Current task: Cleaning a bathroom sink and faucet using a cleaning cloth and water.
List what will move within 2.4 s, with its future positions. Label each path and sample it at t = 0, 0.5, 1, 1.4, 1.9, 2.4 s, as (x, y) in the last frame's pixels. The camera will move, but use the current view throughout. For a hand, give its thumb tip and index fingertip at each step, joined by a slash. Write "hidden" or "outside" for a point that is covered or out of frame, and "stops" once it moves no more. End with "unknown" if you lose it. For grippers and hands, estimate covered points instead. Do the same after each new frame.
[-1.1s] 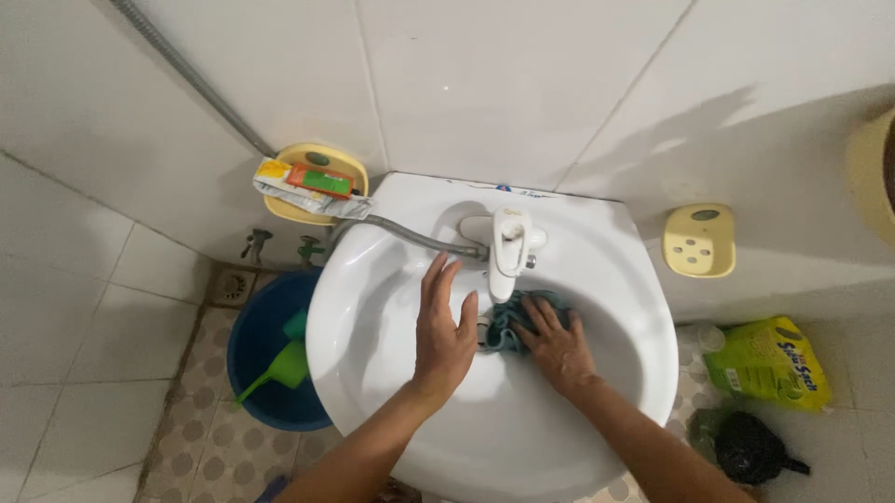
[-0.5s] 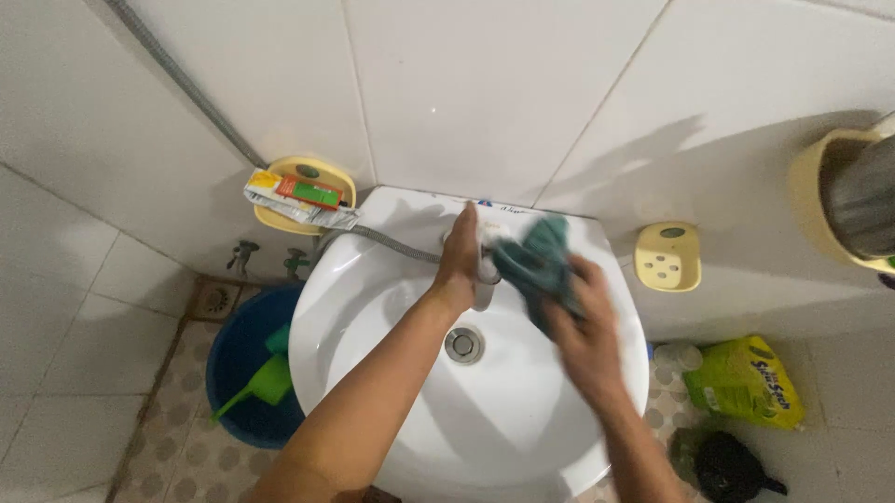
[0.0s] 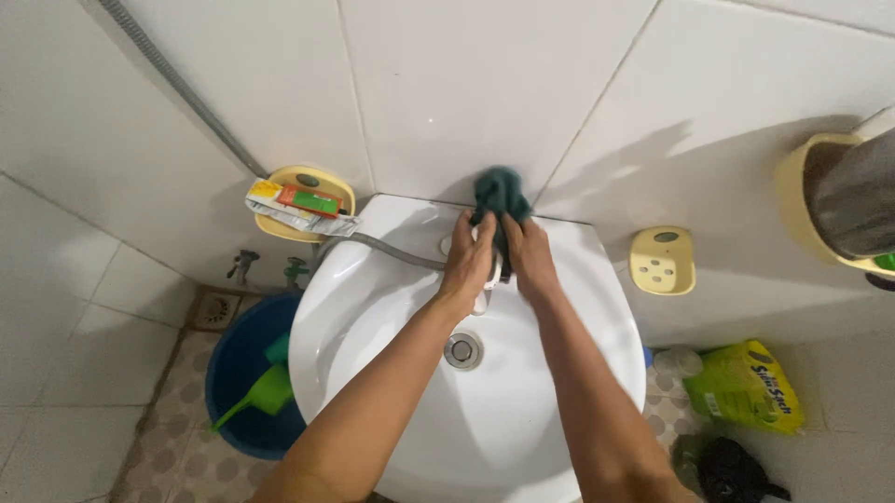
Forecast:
dark green cleaning cloth: (501, 204) (529, 219) (594, 307) (537, 226) (540, 358) (492, 357)
left hand: (486, 215)/(471, 211) (506, 229)/(488, 206) (515, 232)/(497, 230) (512, 234)/(496, 227) (515, 230)/(499, 223) (466, 204)/(469, 200)
right hand: (504, 217)/(502, 234) (514, 243)/(520, 208) (585, 338)/(586, 307) (518, 265)/(511, 232) (545, 369)/(533, 350) (663, 428)/(571, 327)

